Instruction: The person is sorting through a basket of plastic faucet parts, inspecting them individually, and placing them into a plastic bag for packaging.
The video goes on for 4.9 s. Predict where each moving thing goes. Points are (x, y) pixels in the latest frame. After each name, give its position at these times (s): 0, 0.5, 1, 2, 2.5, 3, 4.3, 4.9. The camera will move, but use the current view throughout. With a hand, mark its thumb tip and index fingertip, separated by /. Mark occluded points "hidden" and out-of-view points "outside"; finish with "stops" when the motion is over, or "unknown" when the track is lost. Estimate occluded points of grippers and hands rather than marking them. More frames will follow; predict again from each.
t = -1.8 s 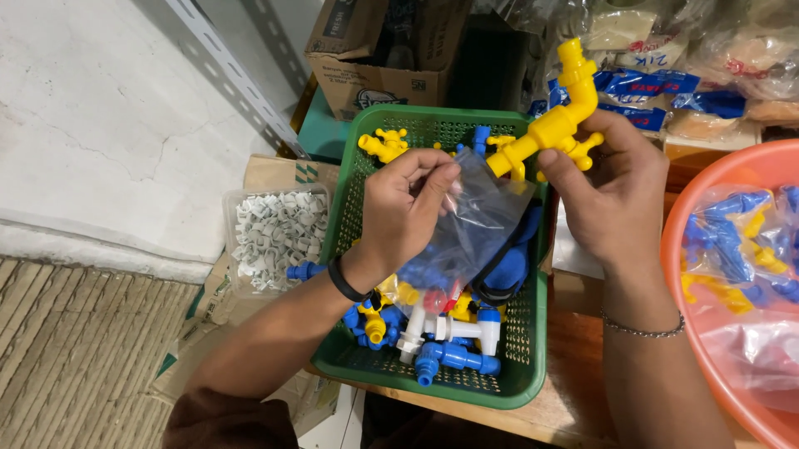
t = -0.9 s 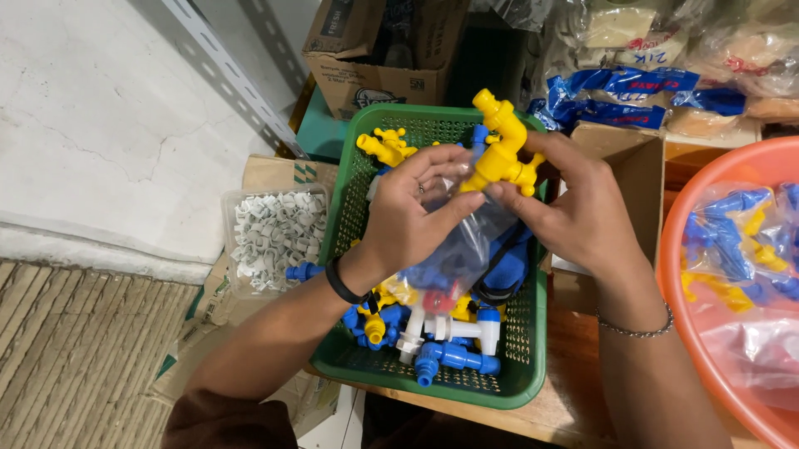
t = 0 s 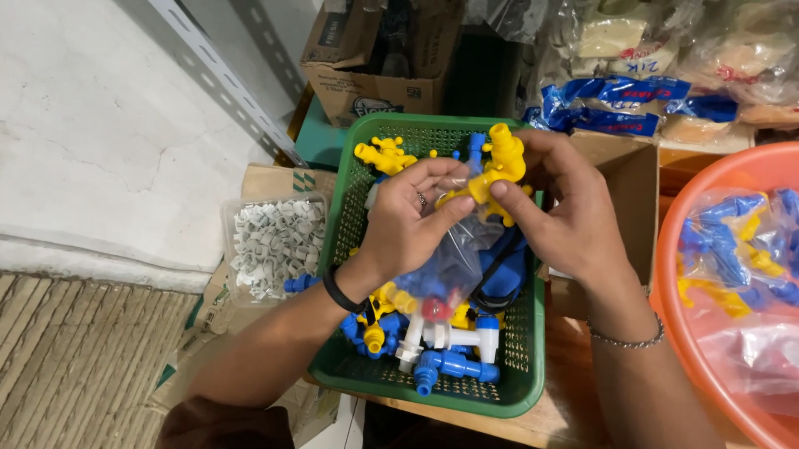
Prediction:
yellow plastic faucet: (493, 178) (491, 188) (482, 191) (460, 182) (460, 177) (443, 168) (433, 175) (426, 174)
small clear plastic bag: (449, 256) (444, 248) (443, 253) (435, 259) (429, 259) (433, 251) (437, 249) (437, 245)
left hand: (472, 202)/(468, 171) (459, 185)/(460, 173) (475, 208)/(469, 166) (455, 186)/(468, 170) (465, 195)/(470, 167) (464, 195)/(453, 161) (452, 177)/(437, 165) (450, 179)/(427, 169)
right hand: (493, 184)/(508, 139) (503, 181)/(505, 167) (487, 185)/(505, 167) (479, 217)/(477, 194) (465, 231)/(471, 211) (473, 223)/(478, 217) (466, 237)/(463, 229) (459, 228)/(459, 215)

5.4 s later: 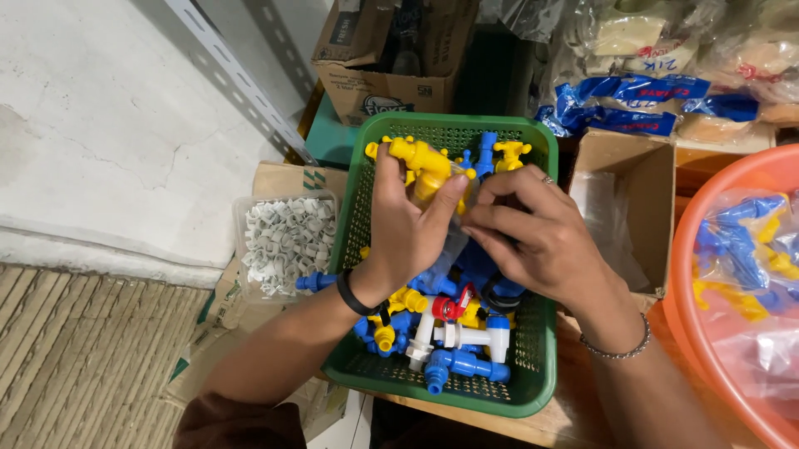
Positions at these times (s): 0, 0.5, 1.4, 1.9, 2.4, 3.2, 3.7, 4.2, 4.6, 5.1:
yellow plastic faucet: (431, 175) (454, 181) (487, 207) (489, 204) (489, 210) (486, 232) (467, 218) (464, 229) (483, 221) (465, 210)
small clear plastic bag: (447, 243) (468, 237) (493, 228) (495, 210) (494, 215) (491, 235) (469, 215) (480, 211) (493, 206) (479, 178)
left hand: (461, 179)/(430, 160) (470, 193)/(460, 165) (499, 219)/(489, 222) (491, 220)/(489, 170) (493, 218)/(497, 201) (486, 214)/(497, 205) (454, 184)/(464, 183) (497, 252)/(509, 177) (499, 250)/(512, 208) (479, 221)/(479, 184)
right hand: (464, 227)/(465, 218) (503, 188)/(511, 166) (498, 205)/(493, 176) (537, 174)/(536, 170) (519, 194)/(517, 194) (517, 206)/(515, 190) (489, 212)/(498, 179) (527, 158)/(518, 178) (533, 156)/(536, 162) (516, 178)/(513, 186)

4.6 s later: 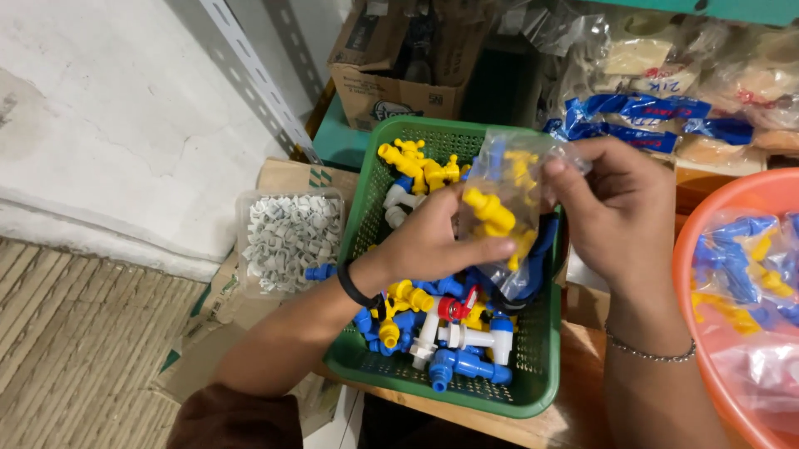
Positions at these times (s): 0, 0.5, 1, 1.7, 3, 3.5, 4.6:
yellow plastic faucet: (497, 220) (479, 209) (494, 222) (484, 225) (500, 205) (505, 209) outside
small clear plastic bag: (508, 206) (495, 179) (501, 185) (494, 191) (505, 215) (510, 221) outside
left hand: (513, 247)/(526, 208) (495, 219)/(495, 184) (471, 186)/(497, 200) (451, 166)/(495, 180) (474, 189)/(479, 162) (503, 228)/(486, 168) outside
right hand: (550, 159)/(552, 166) (530, 181)/(526, 189) (545, 167)/(544, 180) (528, 186)/(561, 149) (532, 193)/(537, 195) (528, 178)/(548, 186) outside

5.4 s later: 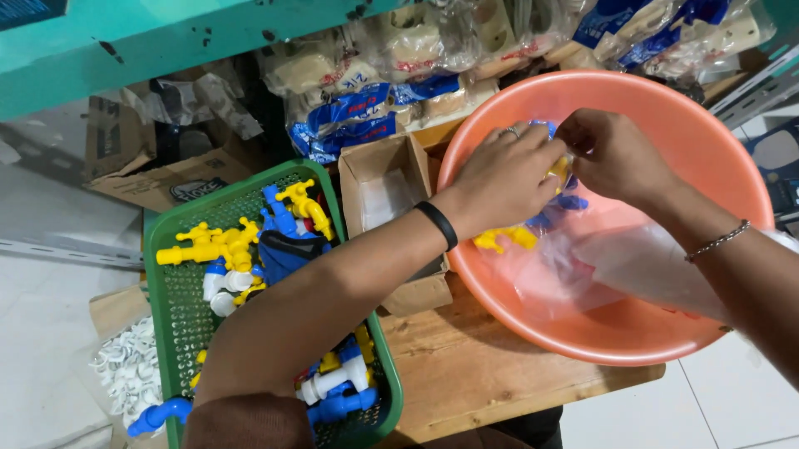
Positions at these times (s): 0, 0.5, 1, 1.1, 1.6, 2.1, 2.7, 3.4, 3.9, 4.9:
yellow plastic faucet: (561, 168) (549, 169) (519, 171) stops
small clear plastic bag: (561, 175) (549, 174) (516, 176) stops
pack of clear plastic bags: (655, 264) (655, 264) (655, 264) (655, 264) (674, 279) (687, 291) (569, 264) (424, 242) (417, 252) (414, 295)
left hand: (555, 177)/(551, 165) (541, 179)/(538, 170) (587, 193)/(598, 182) (598, 214)/(612, 202) (598, 278)/(630, 241) (623, 294)/(684, 233) (540, 257)/(578, 172) (397, 223)/(409, 161) (369, 205)/(419, 146) (378, 225)/(381, 226)
right hand: (585, 160)/(563, 149) (566, 145)/(554, 157) (620, 179)/(600, 174) (650, 185)/(629, 181) (675, 247)/(705, 216) (711, 239)/(713, 252) (600, 176)/(610, 184) (431, 148)/(447, 176) (439, 150)/(439, 142) (392, 219)/(401, 205)

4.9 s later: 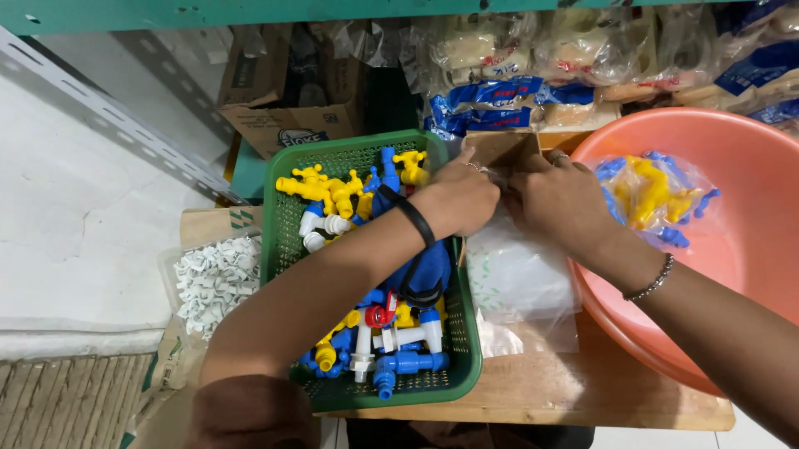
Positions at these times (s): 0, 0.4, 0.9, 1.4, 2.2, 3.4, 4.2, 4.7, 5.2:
pack of clear plastic bags: (521, 274) (522, 272) (523, 263) (502, 271) (512, 235) stops
blue cloth with black trim: (422, 268) (422, 268) (422, 268) (422, 268) (406, 232) (422, 210) (454, 269) (426, 252) (413, 239)
yellow plastic faucet: (345, 193) (345, 193) (345, 193) (345, 193) hidden (355, 199) (402, 217) (390, 207) (380, 210)
empty clear plastic bag: hidden hidden hidden (451, 190) (442, 165) stops
left hand: (482, 205)/(480, 207) (485, 207)/(481, 211) (494, 191)/(498, 179) (435, 205)/(457, 188) (334, 221)/(339, 174) (349, 207)/(349, 189) (401, 239)/(402, 215) (380, 228)/(389, 218) (373, 237)/(369, 186)
right hand: (505, 200)/(515, 190) (505, 216)/(509, 196) (529, 174)/(532, 178) (485, 188)/(474, 186) (360, 197)/(352, 177) (379, 168)/(379, 148) (439, 251)/(455, 238) (407, 222)/(405, 215) (391, 228)/(381, 214)

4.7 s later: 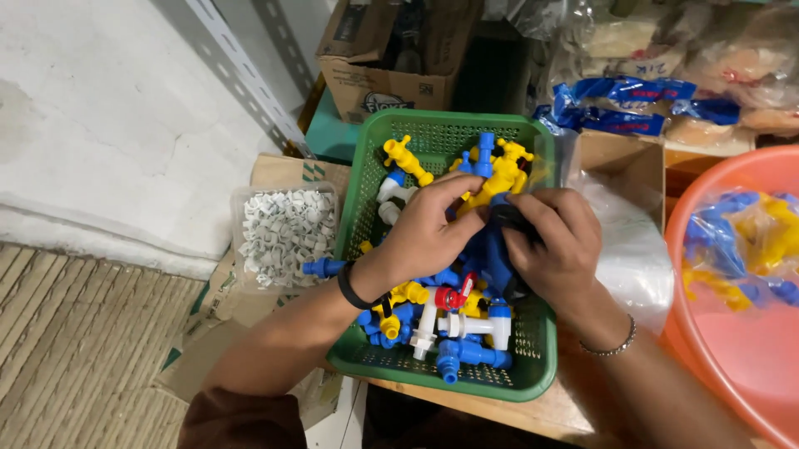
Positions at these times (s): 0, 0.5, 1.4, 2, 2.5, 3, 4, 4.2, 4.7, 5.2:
blue cloth with black trim: (502, 243) (496, 225) (495, 242) (502, 234) (500, 230) (502, 225) (488, 231) (507, 228) (510, 219) (489, 249)
yellow plastic faucet: (493, 187) (481, 191) (489, 201) (484, 199) (479, 194) (468, 199) (476, 192) (476, 202) stops
left hand: (488, 205)/(498, 198) (480, 213)/(486, 161) (487, 213)/(496, 171) (496, 208)/(495, 171) (494, 200)/(498, 161) (489, 209)/(486, 162) (476, 210)/(489, 168) (476, 217)/(494, 171) (493, 210)/(493, 165) (480, 214)/(495, 172)
right hand: (509, 206)/(513, 198) (497, 209)/(494, 191) (491, 222)/(491, 205) (503, 204)/(500, 186) (500, 200)/(499, 182) (504, 186)/(506, 161) (488, 209)/(484, 194) (527, 189)/(528, 178) (527, 177)/(530, 157) (494, 209)/(484, 193)

